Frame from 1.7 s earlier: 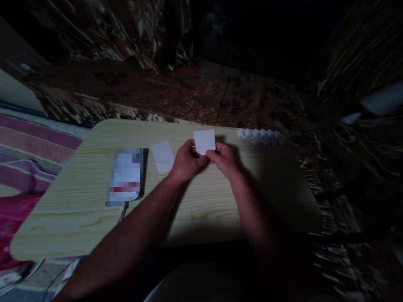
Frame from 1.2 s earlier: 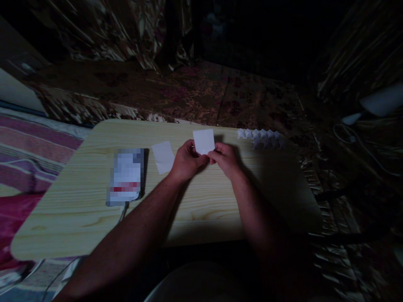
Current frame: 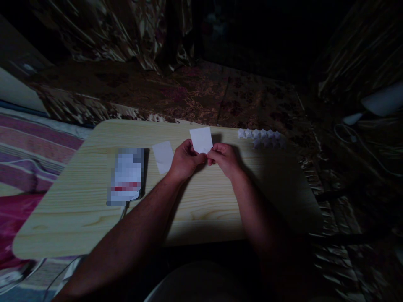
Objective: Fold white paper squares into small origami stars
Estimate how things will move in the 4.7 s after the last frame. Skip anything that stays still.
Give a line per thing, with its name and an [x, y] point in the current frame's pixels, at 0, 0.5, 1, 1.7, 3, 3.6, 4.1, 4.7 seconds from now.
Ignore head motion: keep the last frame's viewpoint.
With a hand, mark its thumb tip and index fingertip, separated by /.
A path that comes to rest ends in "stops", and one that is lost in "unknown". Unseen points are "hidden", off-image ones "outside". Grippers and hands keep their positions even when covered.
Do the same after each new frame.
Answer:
white paper square: [201, 139] [203, 140] [204, 142] [205, 142] [202, 139] [199, 140] [203, 149] [204, 152]
left hand: [208, 157]/[202, 147] [208, 158]/[203, 147] [210, 159]/[206, 146] [211, 160]/[207, 147] [208, 152]/[206, 148] [203, 150]/[202, 151] [199, 146]/[196, 154] [200, 151]/[199, 141]

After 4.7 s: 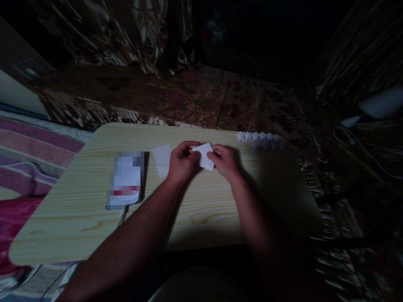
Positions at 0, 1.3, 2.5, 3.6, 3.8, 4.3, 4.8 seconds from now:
left hand: [200, 154]/[199, 145] [200, 150]/[200, 153] [211, 160]/[208, 162] [211, 160]/[207, 152] [210, 159]/[207, 153] [208, 157]/[206, 153] [205, 156]/[203, 152]
right hand: [208, 154]/[206, 152] [202, 159]/[202, 148] [212, 155]/[208, 154] [211, 155]/[212, 156] [210, 155]/[212, 156] [211, 154]/[212, 156] [208, 153]/[211, 146]

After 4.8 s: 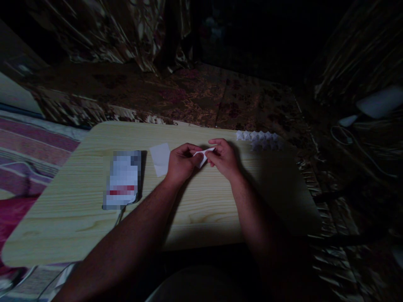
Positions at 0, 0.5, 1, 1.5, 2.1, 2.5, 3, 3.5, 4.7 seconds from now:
right hand: [207, 152]/[209, 145] [205, 153]/[208, 155] [205, 153]/[209, 155] [205, 153]/[209, 155] [208, 150]/[211, 153] [210, 149]/[212, 150] [212, 148]/[212, 150] [206, 151]/[209, 154] [208, 150]/[213, 153]

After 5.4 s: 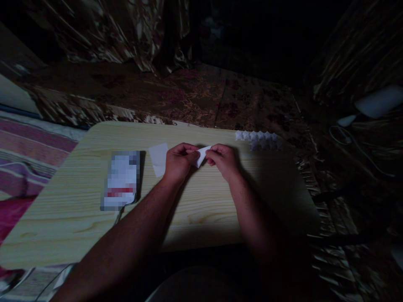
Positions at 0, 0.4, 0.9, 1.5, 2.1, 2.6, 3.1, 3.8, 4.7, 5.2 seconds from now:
left hand: [200, 153]/[197, 150] [200, 153]/[198, 149] [202, 153]/[198, 148] [199, 152]/[196, 149] [198, 151]/[194, 148] [197, 151]/[193, 148] [196, 151]/[192, 148] [194, 149]/[190, 147] [196, 151]/[190, 144] [201, 159]/[201, 158]
right hand: [206, 152]/[208, 154] [207, 151]/[210, 155] [204, 153]/[208, 157] [203, 157]/[206, 161] [202, 159]/[203, 163] [201, 161]/[202, 164] [201, 161]/[202, 164] [200, 161]/[200, 165] [205, 152]/[204, 153] [207, 158]/[204, 160]

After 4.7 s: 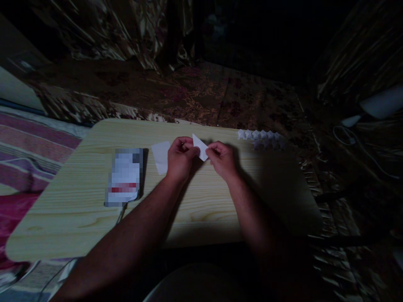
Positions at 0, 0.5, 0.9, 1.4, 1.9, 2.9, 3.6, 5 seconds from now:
white paper square: [200, 147] [206, 157] [209, 157] [210, 152] [207, 159] [205, 158] [206, 152] [205, 157]
left hand: [199, 149]/[193, 142] [203, 157]/[204, 156] [202, 157]/[201, 156] [195, 147]/[194, 143] [206, 155]/[205, 154] [204, 156]/[203, 155] [205, 155]/[204, 151] [205, 152]/[202, 151]
right hand: [207, 150]/[206, 151] [209, 156]/[207, 158] [215, 154]/[213, 156] [218, 150]/[216, 151] [211, 155]/[209, 156] [211, 156]/[209, 158] [210, 151]/[210, 148] [212, 153]/[208, 148]

